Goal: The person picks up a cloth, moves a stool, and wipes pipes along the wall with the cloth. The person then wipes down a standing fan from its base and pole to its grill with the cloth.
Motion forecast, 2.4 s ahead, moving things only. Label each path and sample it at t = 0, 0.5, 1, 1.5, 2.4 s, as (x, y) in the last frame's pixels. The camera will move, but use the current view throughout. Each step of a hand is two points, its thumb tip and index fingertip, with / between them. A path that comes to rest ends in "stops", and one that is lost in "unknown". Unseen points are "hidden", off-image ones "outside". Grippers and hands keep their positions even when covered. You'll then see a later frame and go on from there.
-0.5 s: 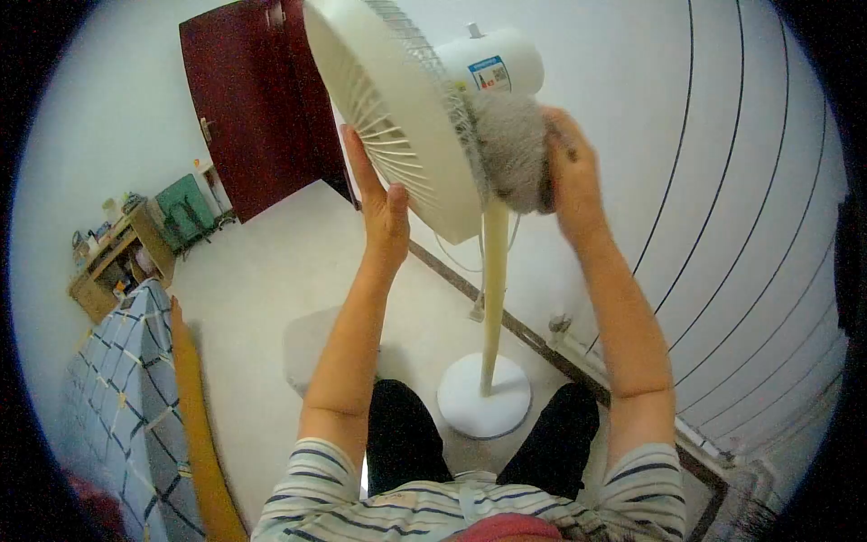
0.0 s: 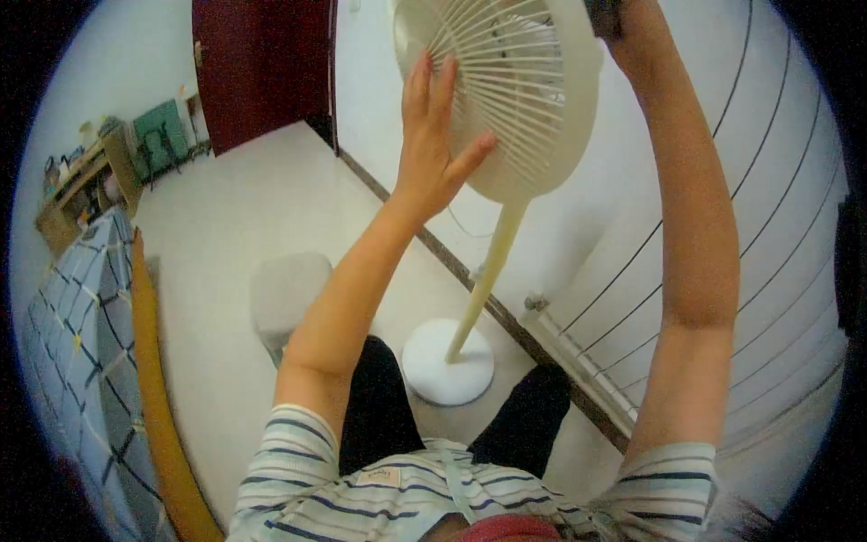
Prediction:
grey cloth: (603, 18) (641, 70) (457, 309) (470, 318) (447, 366)
left hand: (496, 138)/(448, 62) (485, 139)/(438, 65) (458, 334)/(448, 307) (455, 338)/(448, 310) (441, 349)/(454, 325)
right hand: outside (667, 76)/(653, 56) (472, 297)/(470, 280) (489, 271)/(477, 273) (476, 284)/(468, 287)

